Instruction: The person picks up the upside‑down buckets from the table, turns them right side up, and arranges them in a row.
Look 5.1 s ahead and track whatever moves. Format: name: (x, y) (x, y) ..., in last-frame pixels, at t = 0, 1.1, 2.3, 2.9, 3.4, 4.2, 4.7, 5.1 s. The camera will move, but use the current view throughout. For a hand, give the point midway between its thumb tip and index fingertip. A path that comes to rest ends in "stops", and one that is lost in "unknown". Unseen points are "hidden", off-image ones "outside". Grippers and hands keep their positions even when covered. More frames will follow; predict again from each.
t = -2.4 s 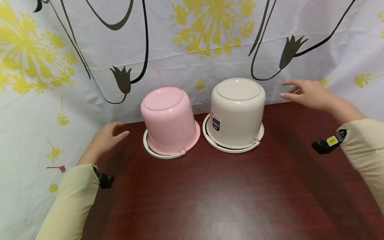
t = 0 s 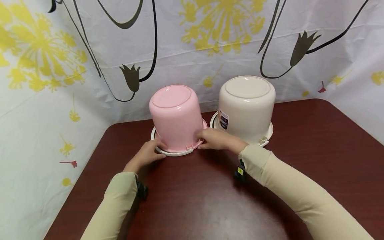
pink plastic bucket: (178, 120) (177, 120) (176, 114) (177, 109) (175, 101) (172, 98) (170, 105) (169, 108)
left hand: (169, 153) (170, 154) (165, 147) (167, 142) (167, 135) (161, 120) (153, 112) (147, 106)
right hand: (201, 145) (204, 145) (202, 140) (207, 133) (210, 122) (211, 104) (202, 92) (196, 86)

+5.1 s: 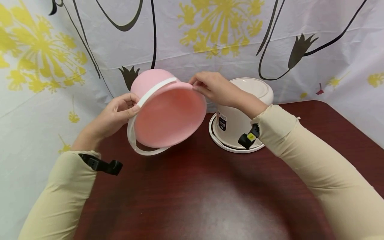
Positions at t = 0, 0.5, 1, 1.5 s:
left hand: (145, 107) (140, 103) (133, 97) (129, 95)

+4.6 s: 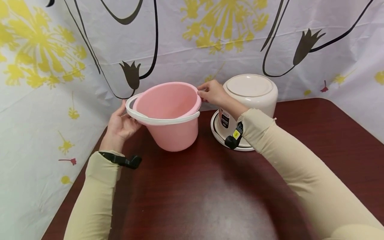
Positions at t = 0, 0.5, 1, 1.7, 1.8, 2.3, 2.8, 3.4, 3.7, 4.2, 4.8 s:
left hand: (134, 101) (135, 103) (137, 115) (143, 120) (143, 121) (141, 124) (138, 134) (159, 147) (179, 152) (216, 149) (225, 139)
right hand: (201, 90) (200, 91) (200, 92) (199, 92) (200, 92) (200, 91) (211, 98) (243, 118) (260, 125) (279, 132) (279, 130)

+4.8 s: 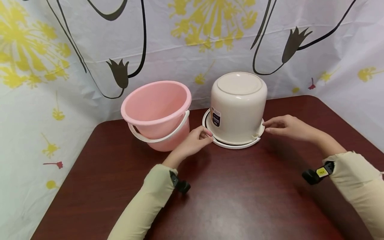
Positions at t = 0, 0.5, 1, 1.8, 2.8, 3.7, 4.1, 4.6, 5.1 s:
beige plastic bucket: (237, 110) (237, 110) (237, 110) (237, 109) (243, 103) (245, 93) (245, 91) (250, 98) (254, 105)
left hand: (215, 138) (224, 134) (225, 137) (225, 144) (234, 136) (247, 125) (246, 118) (242, 110) (234, 106)
right hand: (268, 128) (266, 128) (267, 130) (266, 131) (275, 126) (289, 107) (294, 92) (296, 82) (292, 78)

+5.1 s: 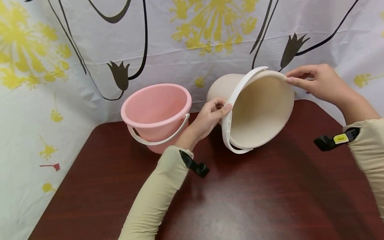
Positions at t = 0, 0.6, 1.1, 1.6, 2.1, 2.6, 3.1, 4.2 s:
beige plastic bucket: (253, 107) (250, 104) (245, 99) (246, 96) (246, 104) (244, 110) stops
left hand: (233, 108) (217, 101) (213, 96) (212, 92) (212, 94) (211, 99) (211, 100) (208, 110)
right hand: (290, 81) (289, 85) (288, 94) (292, 95) (294, 91) (288, 93) stops

